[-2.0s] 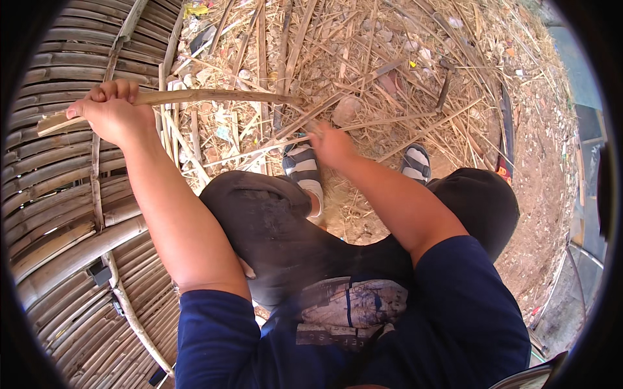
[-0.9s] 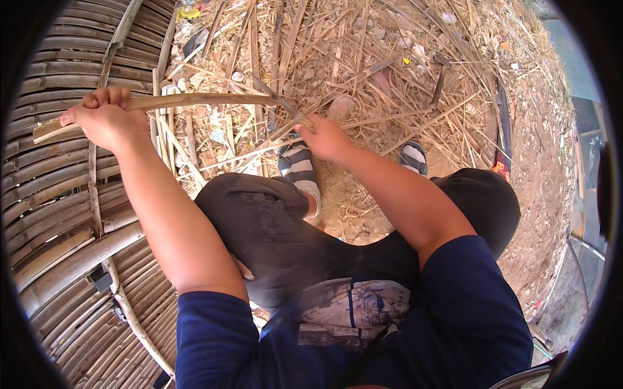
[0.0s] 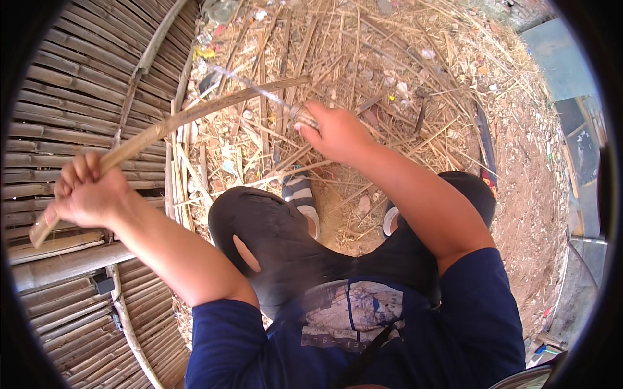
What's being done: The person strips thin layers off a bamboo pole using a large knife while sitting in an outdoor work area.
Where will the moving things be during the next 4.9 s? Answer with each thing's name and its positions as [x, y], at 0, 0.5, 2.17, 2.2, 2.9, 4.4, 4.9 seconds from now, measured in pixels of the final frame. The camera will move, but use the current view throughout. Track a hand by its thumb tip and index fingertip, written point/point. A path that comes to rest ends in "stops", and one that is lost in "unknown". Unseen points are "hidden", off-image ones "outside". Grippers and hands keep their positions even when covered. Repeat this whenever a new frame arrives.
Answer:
long split bamboo strip: [170, 124] [155, 173] [193, 168] [194, 172] [245, 110] [250, 119] [243, 121]
large knife with wooden handle: [265, 94] [319, 84] [336, 89] [335, 94] [349, 130] [342, 105] [338, 154]
left hand: [44, 222]/[69, 193] [64, 327]/[75, 298] [63, 336]/[75, 304] [60, 329]/[76, 295] [102, 86]/[152, 88] [128, 52]/[148, 90] [121, 72]/[143, 91]
right hand: [304, 129]/[313, 114] [350, 122]/[356, 115] [358, 116]/[365, 110] [359, 120]/[366, 115] [368, 151]/[380, 153] [356, 142]/[364, 140] [353, 181]/[367, 178]

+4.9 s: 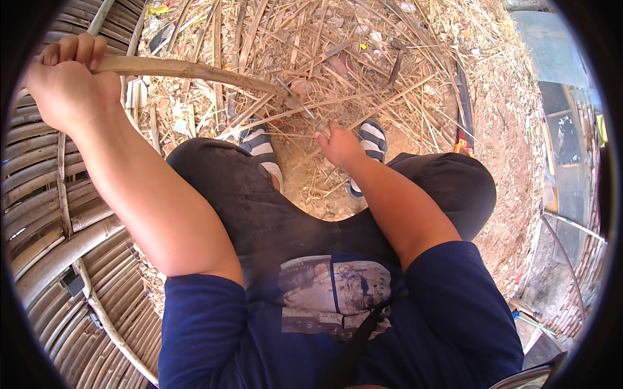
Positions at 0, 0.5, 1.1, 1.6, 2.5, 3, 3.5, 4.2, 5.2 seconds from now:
long split bamboo strip: [177, 68] [169, 74] [161, 74] [171, 71] [162, 76] [163, 74] [163, 79] [156, 76] [157, 67]
large knife with wooden handle: [302, 105] [282, 79] [311, 93] [302, 74] [287, 91] [298, 106] [250, 90] [292, 97] [256, 76]
right hand: [318, 135]/[334, 131] [308, 117]/[321, 116] [324, 110]/[332, 127] [317, 112]/[329, 113] [294, 119]/[307, 116] [294, 124]/[305, 126] [270, 133]/[285, 127] [292, 119]/[305, 116] [269, 114]/[279, 113]

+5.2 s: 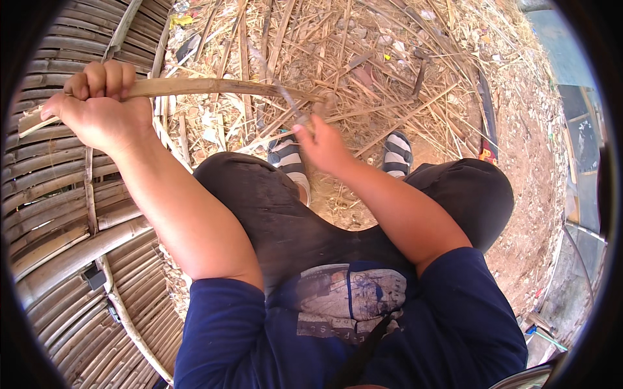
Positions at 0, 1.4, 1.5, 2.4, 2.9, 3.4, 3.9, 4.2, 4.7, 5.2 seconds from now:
long split bamboo strip: [187, 86] [197, 88] [202, 84] stops
large knife with wooden handle: [282, 90] [234, 93] [229, 89] [264, 92] [284, 92] [290, 90] [322, 113] [322, 87] [303, 94] [330, 109]
left hand: [32, 112]/[85, 99] [43, 111]/[84, 96] [39, 106]/[84, 89] [45, 99]/[84, 96] [35, 104]/[83, 93] [47, 97]/[86, 88] [48, 87]/[85, 89] [62, 80]/[81, 96] [43, 108]/[83, 94] [65, 89]/[82, 99]
right hand: [296, 127]/[305, 126] [265, 137]/[280, 131] [270, 134]/[285, 131] [278, 131]/[291, 129] [293, 127]/[305, 129] [297, 122]/[308, 127] [324, 132]/[332, 138] [319, 119]/[325, 129] [307, 131]/[319, 137] [327, 123]/[334, 130]

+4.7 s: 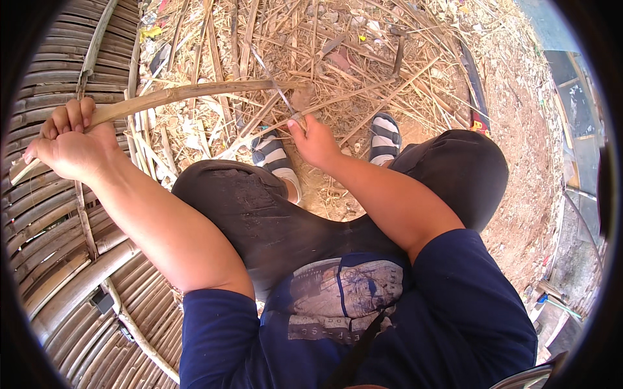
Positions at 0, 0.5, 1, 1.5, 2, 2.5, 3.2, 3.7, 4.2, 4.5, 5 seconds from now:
long split bamboo strip: [167, 95] [172, 95] [177, 95] [173, 100] [171, 101] [171, 103] [172, 104] [159, 81] [189, 47] [198, 25] [205, 28]
large knife with wooden handle: [277, 88] [309, 99] [297, 98] [303, 99] [302, 99] [304, 102] [284, 100] [309, 39] outside outside outside
left hand: [24, 152]/[57, 131] [40, 129]/[57, 135] [32, 142]/[58, 135] [34, 162]/[63, 142] [36, 163]/[63, 141] [38, 165]/[65, 140] [40, 164]/[67, 138] [61, 198]/[74, 170] [72, 180]/[82, 167] [74, 184]/[81, 171] [68, 190]/[79, 175]
right hand: [287, 125]/[300, 129] [307, 114]/[316, 119] [299, 126]/[311, 130] [304, 127]/[315, 129] [307, 128]/[319, 131] [307, 128]/[320, 132] [311, 132]/[324, 134] [321, 78]/[335, 82] [398, 16]/[413, 15] [408, 15]/[421, 10] [404, 28]/[405, 18]

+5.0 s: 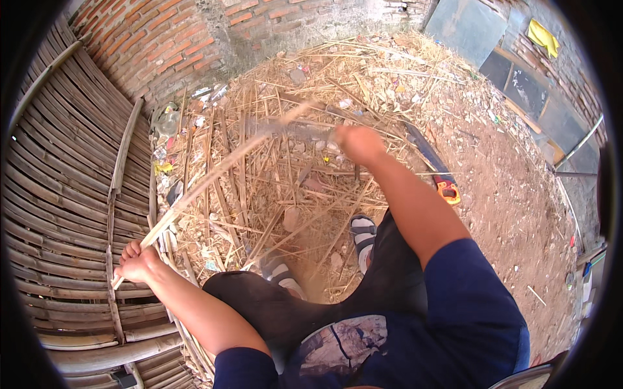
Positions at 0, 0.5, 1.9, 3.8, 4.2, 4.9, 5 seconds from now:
long split bamboo strip: [214, 173] [206, 197] [321, 153] [327, 168] [327, 167] [323, 180] [323, 183]
large knife with wooden handle: [304, 131] [370, 71] [277, 117] [269, 129] [267, 132] [253, 213] [254, 219]
left hand: [113, 272]/[127, 264] [107, 257]/[123, 249] [101, 263]/[84, 244] [269, 323]/[271, 316] [239, 324]/[242, 313] [271, 122]/[297, 112] [275, 119]/[303, 109]
right hand: [346, 144]/[345, 135] [364, 110]/[371, 115] [309, 141]/[318, 128] [315, 167]/[322, 153] [316, 169]/[319, 155] [335, 216]/[318, 195] [336, 219]/[318, 199]

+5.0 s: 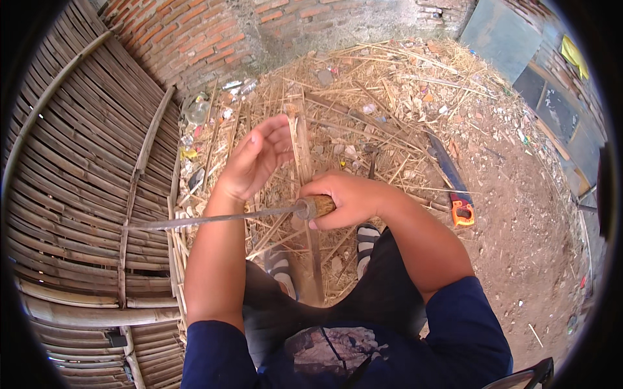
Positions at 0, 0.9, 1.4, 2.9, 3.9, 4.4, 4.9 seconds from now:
long split bamboo strip: [308, 190] [187, 210] [171, 210] [191, 219] stops
large knife with wooden handle: [238, 215] [285, 132] [268, 155] [258, 180] [259, 170] [263, 217] [263, 216]
left hand: [257, 129]/[291, 119] [88, 210]/[103, 173] [83, 201]/[112, 175] [100, 222]/[121, 211] [97, 226]/[109, 223] stops
right hand: [314, 226]/[302, 204] [330, 178]/[323, 164] [299, 199]/[306, 191] [274, 221]/[286, 216] [275, 218]/[282, 209] [282, 251]/[289, 241] [279, 251]/[284, 243]

